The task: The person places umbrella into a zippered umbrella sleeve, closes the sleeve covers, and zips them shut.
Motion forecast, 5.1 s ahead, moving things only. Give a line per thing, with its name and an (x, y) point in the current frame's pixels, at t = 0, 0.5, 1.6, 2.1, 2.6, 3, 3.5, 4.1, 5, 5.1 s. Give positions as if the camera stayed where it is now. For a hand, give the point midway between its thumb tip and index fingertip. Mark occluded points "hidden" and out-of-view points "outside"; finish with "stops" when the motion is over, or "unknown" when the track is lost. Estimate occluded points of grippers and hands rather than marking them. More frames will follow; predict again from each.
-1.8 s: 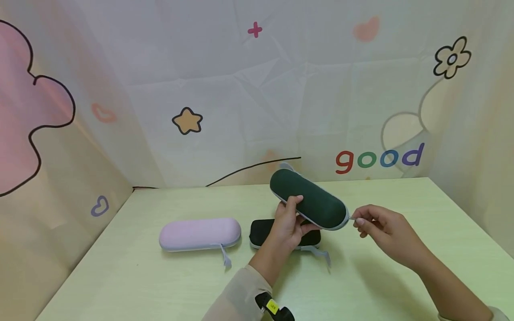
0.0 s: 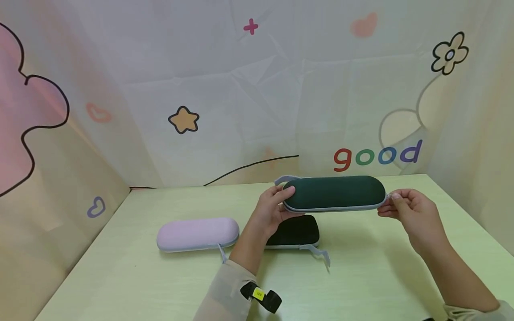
dark green zippered umbrella case: (334, 193) (343, 201) (336, 252) (336, 251) (334, 245) (330, 233) (325, 225) (319, 215) (337, 219) (339, 219)
left hand: (292, 182) (304, 191) (331, 212) (333, 214) (329, 208) (320, 200) (311, 194) (299, 190) stops
right hand: (383, 193) (388, 194) (362, 204) (365, 201) (364, 202) (355, 208) (349, 216) (346, 221) (365, 205) (367, 205)

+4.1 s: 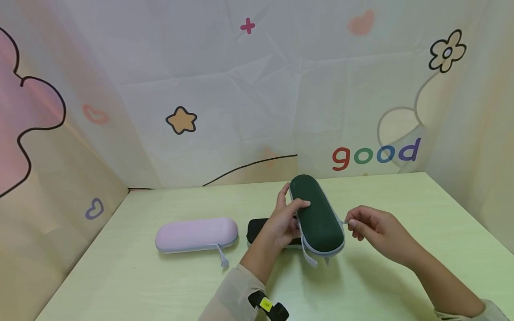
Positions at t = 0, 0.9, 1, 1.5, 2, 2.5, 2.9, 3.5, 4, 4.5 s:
dark green zippered umbrella case: (317, 215) (336, 219) (337, 218) (324, 203) (319, 195) (319, 191) (324, 194) (337, 209) (360, 220) (369, 222)
left hand: (297, 189) (296, 185) (298, 187) (286, 183) (281, 181) (284, 183) (289, 185) (306, 194) (329, 203) (338, 206)
right hand: (345, 220) (363, 204) (365, 204) (372, 200) (369, 201) (362, 203) (361, 207) (373, 214) (376, 209) (376, 209)

